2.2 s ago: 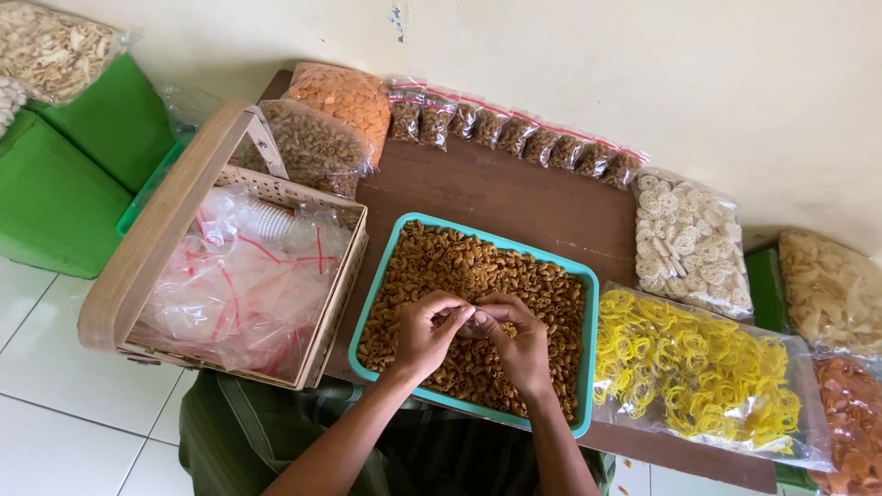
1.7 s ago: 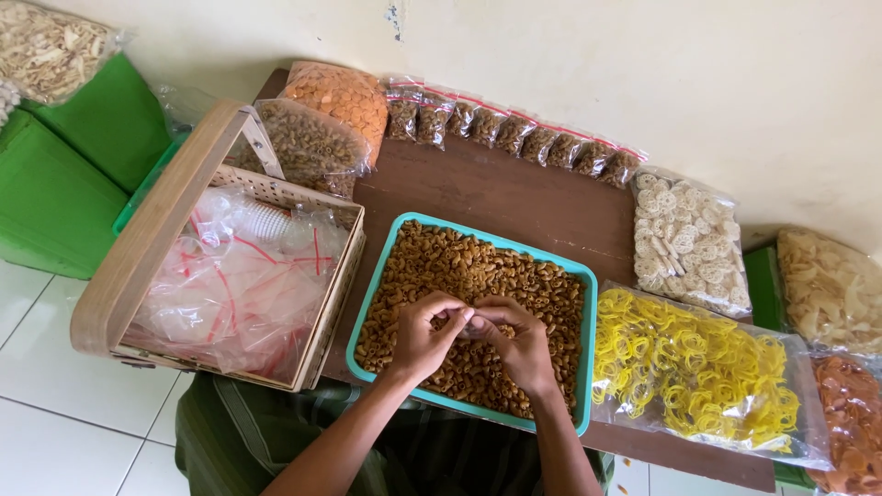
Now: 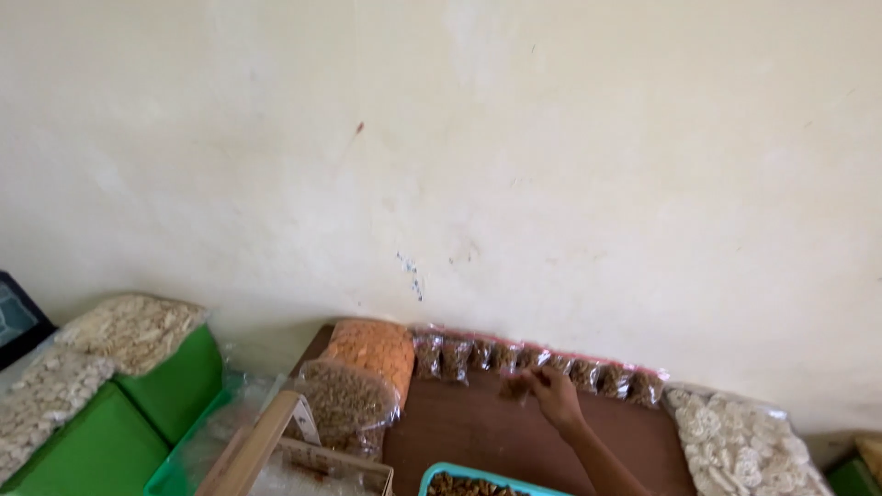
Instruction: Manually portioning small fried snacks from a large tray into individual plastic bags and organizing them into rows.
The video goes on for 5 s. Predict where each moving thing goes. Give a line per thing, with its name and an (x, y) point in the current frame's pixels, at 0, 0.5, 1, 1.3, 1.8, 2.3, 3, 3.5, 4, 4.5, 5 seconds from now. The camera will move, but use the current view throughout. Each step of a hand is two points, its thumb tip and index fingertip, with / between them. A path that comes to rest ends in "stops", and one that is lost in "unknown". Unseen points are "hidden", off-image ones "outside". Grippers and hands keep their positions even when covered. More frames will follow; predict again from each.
small filled zip bag of brown snacks: (517, 386) (492, 343) (494, 359) stops
right hand: (526, 375)/(519, 383) (504, 337)/(503, 335) (504, 361)/(510, 348) (380, 462)/(370, 445) outside outside outside outside outside outside outside

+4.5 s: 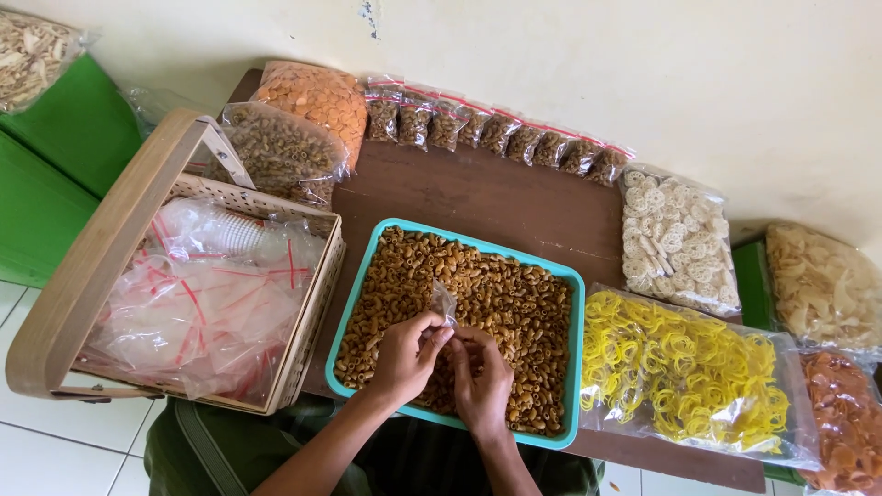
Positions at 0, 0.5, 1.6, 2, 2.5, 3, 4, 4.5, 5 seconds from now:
small clear zip bag with red seal: (444, 304) (455, 314) (443, 339) (444, 348) (445, 359) (446, 370) (422, 360) (422, 347) (431, 346)
left hand: (454, 332)/(450, 334) (449, 334)/(446, 334) (439, 341)/(444, 329) (450, 347)/(455, 336) (457, 342)/(450, 332) (460, 359)/(451, 351) (444, 348)/(430, 343) (445, 341)/(431, 334) (446, 342)/(435, 335)
right hand: (451, 344)/(458, 332) (472, 342)/(481, 337) (435, 355)/(438, 336) (426, 373)/(425, 378) (438, 389)/(437, 391) (427, 397)/(432, 398) (483, 302)/(485, 299) (458, 314)/(457, 309) (458, 328)/(446, 310)

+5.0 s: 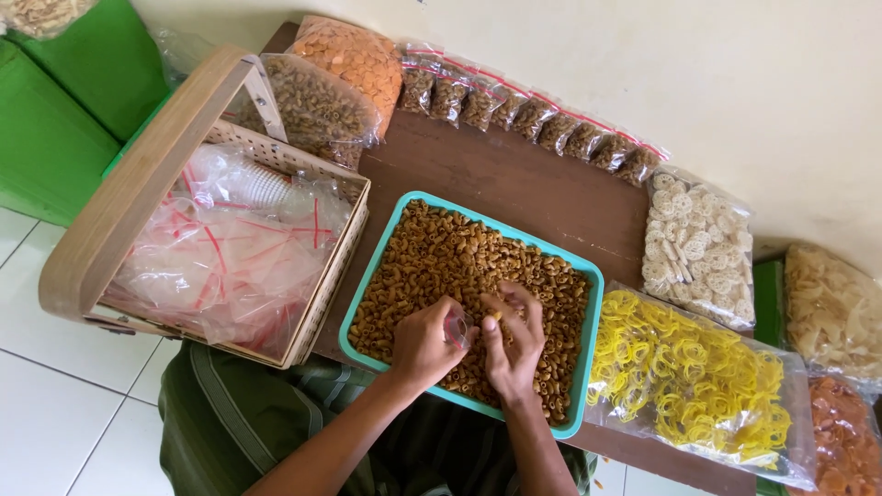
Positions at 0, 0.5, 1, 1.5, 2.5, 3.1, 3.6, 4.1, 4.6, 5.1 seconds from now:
small clear zip bag with red seal: (456, 329) (457, 324) (472, 312) (472, 315) (477, 317) (474, 318) stops
left hand: (471, 327)/(461, 318) (469, 325)/(460, 306) (487, 324)/(478, 280) (487, 330)/(479, 282) (478, 326)/(475, 296) (470, 322)/(471, 290) (482, 335)/(474, 293) (495, 345)/(474, 306) (487, 332)/(472, 310) (482, 325)/(470, 304)
right hand: (491, 314)/(479, 295) (458, 348)/(458, 325) (486, 304)/(499, 284) (508, 300)/(506, 294) (483, 323)/(483, 306) (513, 306)/(510, 302) (478, 313)/(493, 292) (477, 322)/(487, 307) (502, 313)/(505, 308) (470, 330)/(474, 320)

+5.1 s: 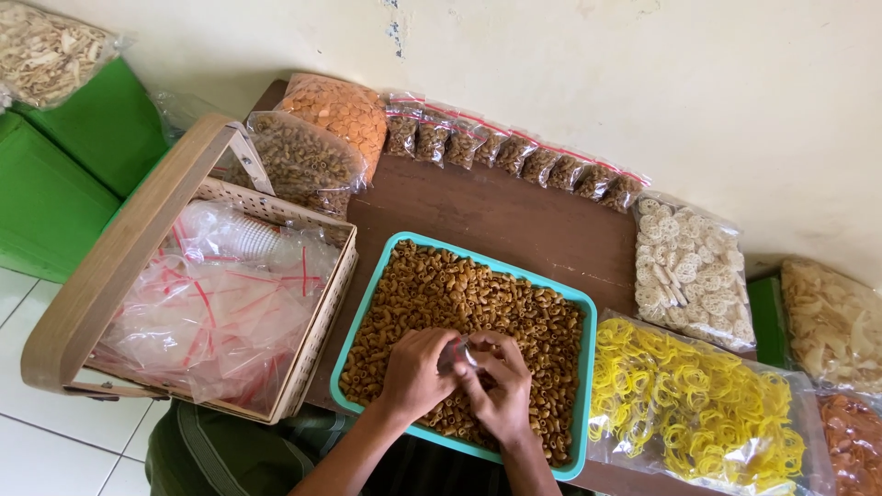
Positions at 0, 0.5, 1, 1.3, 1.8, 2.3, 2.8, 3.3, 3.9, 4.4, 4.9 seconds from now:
left hand: (471, 361)/(457, 339) (481, 375)/(464, 331) (477, 367)/(464, 332) (481, 373)/(466, 331) (487, 375)/(467, 332) (485, 373)/(468, 332) (488, 379)/(470, 333) (484, 369)/(470, 330) (476, 364)/(466, 324) stops
right hand: (457, 367)/(462, 356) (468, 357)/(485, 327) (490, 350)/(479, 338) (482, 346)/(495, 325) (475, 352)/(483, 341) (506, 337)/(500, 325) (485, 344)/(488, 336) (506, 342)/(497, 328) (484, 340)/(484, 337) (486, 332)/(497, 320) (488, 334)/(488, 331)

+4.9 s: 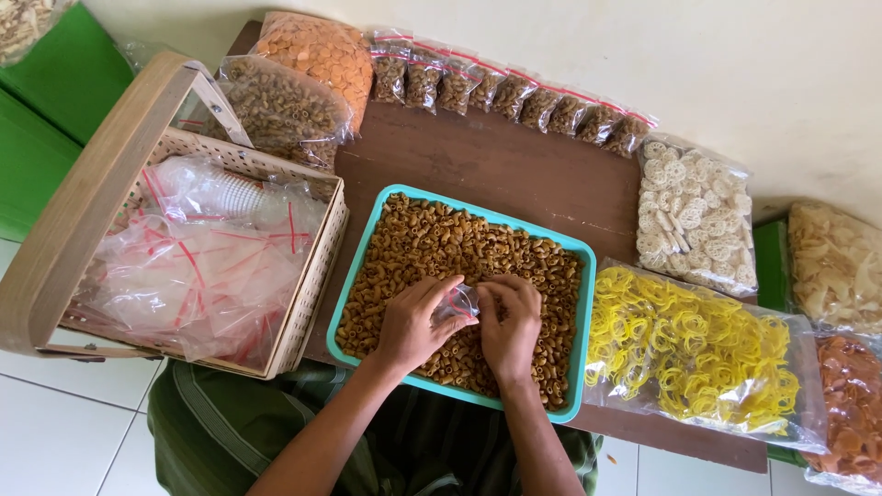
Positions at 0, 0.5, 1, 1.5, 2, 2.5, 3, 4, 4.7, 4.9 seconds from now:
right hand: (484, 289)/(484, 287) (481, 289)/(493, 273) (468, 308)/(471, 297) (469, 309)/(469, 303) (486, 296)/(475, 271) (470, 296)/(472, 293) (500, 287)/(492, 276) (467, 312)/(462, 305) (467, 304)/(472, 290) (486, 289)/(487, 283)

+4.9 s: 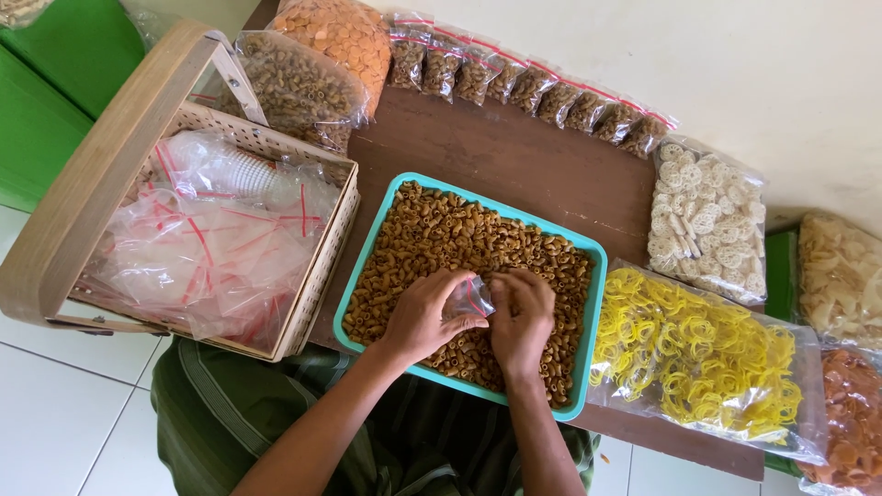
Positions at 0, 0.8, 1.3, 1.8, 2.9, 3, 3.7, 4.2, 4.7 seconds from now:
right hand: (498, 284)/(498, 278) (483, 289)/(488, 287) (509, 287)/(495, 266) (503, 284)/(508, 268) (497, 293)/(493, 276) (508, 290)/(500, 267) (480, 296)/(481, 291) (517, 283)/(507, 279) (477, 300)/(482, 280)

